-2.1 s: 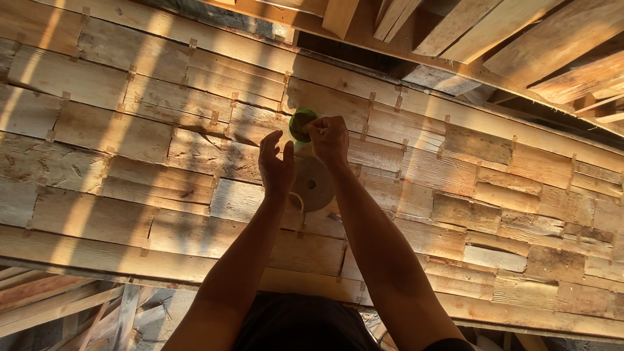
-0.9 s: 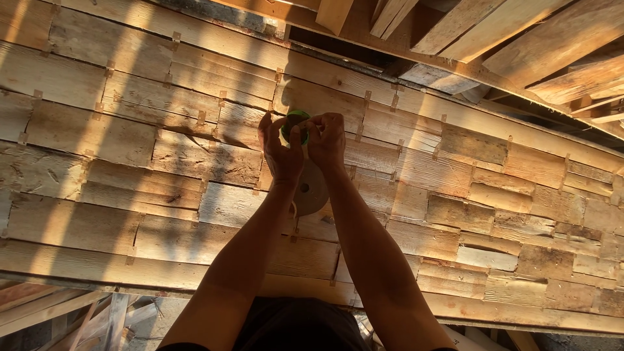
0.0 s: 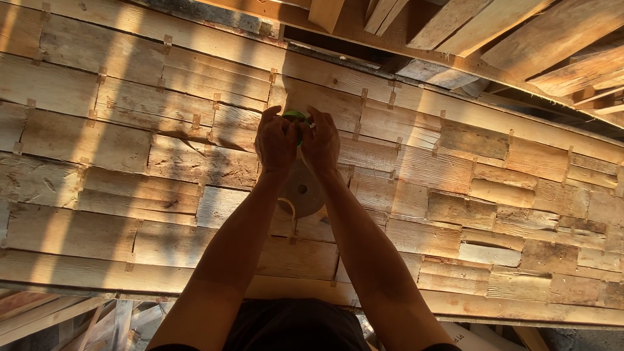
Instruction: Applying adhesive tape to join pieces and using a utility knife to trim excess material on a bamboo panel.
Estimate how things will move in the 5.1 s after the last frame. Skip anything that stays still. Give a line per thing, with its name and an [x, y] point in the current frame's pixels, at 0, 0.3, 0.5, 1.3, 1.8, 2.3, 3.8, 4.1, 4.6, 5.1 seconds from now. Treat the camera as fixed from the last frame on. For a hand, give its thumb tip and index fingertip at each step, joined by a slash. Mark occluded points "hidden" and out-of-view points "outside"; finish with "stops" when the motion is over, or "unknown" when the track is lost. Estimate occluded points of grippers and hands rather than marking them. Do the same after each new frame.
red utility knife: hidden hidden hidden [370, 232] [370, 232] [350, 219] stops
left hand: [295, 123]/[289, 129] [292, 124]/[289, 129] [293, 124]/[288, 131] [310, 179]/[307, 181] [333, 227]/[329, 228] [323, 250]/[314, 249] [317, 268]/[299, 243] [344, 266]/[339, 237] [342, 277]/[334, 249] [366, 293]/[375, 257]
right hand: [302, 123]/[307, 110] [298, 119]/[304, 114] [299, 117]/[303, 115] [315, 177]/[315, 173] [337, 223]/[338, 223] [367, 220]/[367, 219] [418, 162]/[418, 161] [364, 182]/[364, 182] [367, 182]/[366, 182] [442, 220]/[441, 219]

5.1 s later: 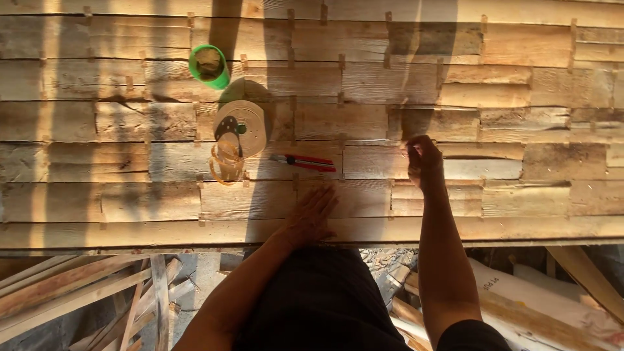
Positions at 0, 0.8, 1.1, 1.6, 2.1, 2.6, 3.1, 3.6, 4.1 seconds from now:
red utility knife: [304, 163] [304, 163] [304, 163] [304, 163] [304, 163] [304, 163] [304, 163] [304, 163] [317, 156]
left hand: [333, 236]/[337, 197] [336, 252]/[333, 213] [336, 254]/[333, 214] [334, 256]/[331, 213] [330, 259]/[331, 212] [330, 255]/[331, 211] [330, 251]/[331, 210] [324, 250]/[323, 216] [301, 258]/[297, 230]
right hand: [408, 146]/[407, 145] [399, 204]/[394, 202] [395, 201]/[392, 201] [388, 197]/[391, 198] [390, 197]/[390, 201] [389, 195]/[398, 186] [392, 206]/[403, 189] [346, 172]/[351, 169] [324, 171]/[328, 163]

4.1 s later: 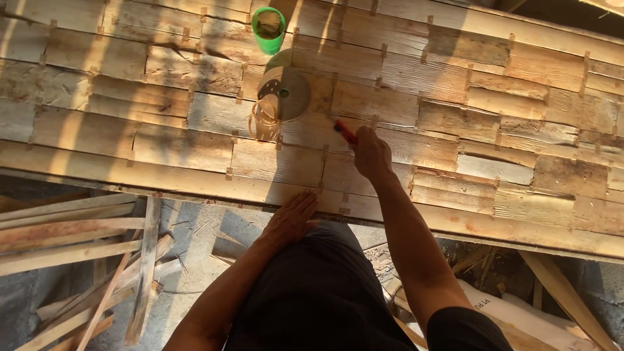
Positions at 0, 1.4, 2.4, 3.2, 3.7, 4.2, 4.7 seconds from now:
red utility knife: [346, 134] [336, 181] [363, 183] [366, 196] [362, 197] [392, 161] [389, 154]
left hand: [317, 226]/[317, 199] [318, 233]/[312, 203] [331, 249]/[322, 206] [330, 244]/[320, 205] [328, 244]/[320, 205] [327, 244]/[317, 211] [314, 241]/[315, 211]
right hand: [351, 147]/[357, 139] [327, 185]/[329, 182] [351, 184]/[355, 183] [352, 200]/[353, 197] [352, 198]/[352, 195] [373, 160]/[378, 160] [375, 156]/[381, 156]

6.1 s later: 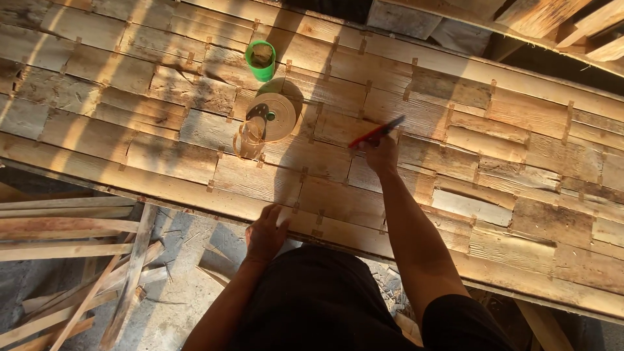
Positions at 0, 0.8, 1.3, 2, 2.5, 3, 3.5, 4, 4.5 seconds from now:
red utility knife: [377, 132] [389, 129] [387, 101] [388, 102] [401, 76] [388, 73] [392, 77] [394, 68] [382, 37]
left hand: [289, 222]/[279, 207] [277, 187]/[243, 176] [276, 185]/[242, 174] [274, 185]/[241, 174] [274, 185]/[241, 173] stops
right hand: [365, 143]/[370, 140] [370, 141]/[377, 138] [372, 110]/[379, 108] [370, 113]/[377, 111] [381, 84]/[387, 84] [377, 81]/[383, 82] [377, 85]/[384, 84] [376, 76]/[380, 75] [366, 44]/[376, 44]

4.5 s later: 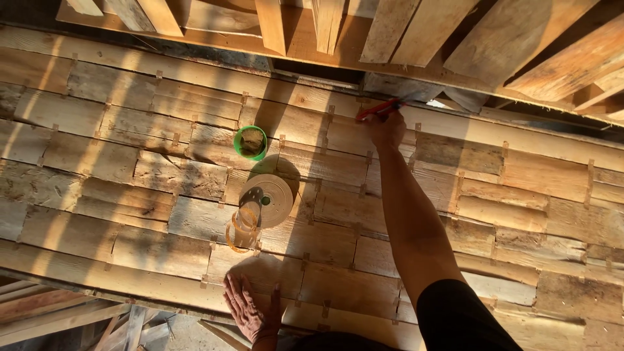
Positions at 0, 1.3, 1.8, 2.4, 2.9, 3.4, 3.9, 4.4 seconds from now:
red utility knife: [384, 108] [418, 112] [447, 122] [442, 121] [446, 128] [438, 145] [443, 147] [441, 155]
right hand: [368, 116]/[379, 114] [399, 117]/[403, 116] [430, 125]/[432, 123] [425, 126]/[427, 125] [426, 135]/[430, 133] [424, 155]/[426, 152] [425, 152]/[430, 151] [425, 162]/[428, 160]

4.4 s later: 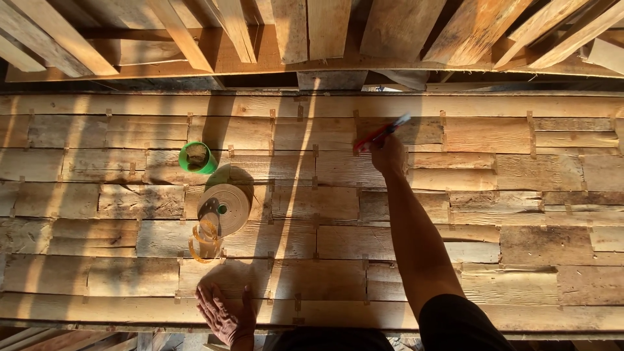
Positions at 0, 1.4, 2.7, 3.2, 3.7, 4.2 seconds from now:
roll of brown paper tape: [222, 210] [222, 210] [222, 210] [224, 215] [221, 216] [272, 198]
red utility knife: [381, 135] [375, 179] [399, 215] [387, 224] [403, 256] [384, 261]
left hand: [247, 286]/[209, 281] [246, 295]/[206, 289] [224, 261]/[177, 249] [234, 249]/[215, 217] [233, 240]/[217, 205] [277, 226]/[275, 193]
right hand: [367, 144]/[371, 142] [363, 190]/[370, 185] [377, 220]/[384, 216] [368, 231]/[377, 228] [383, 256]/[388, 253] [368, 262]/[374, 262]

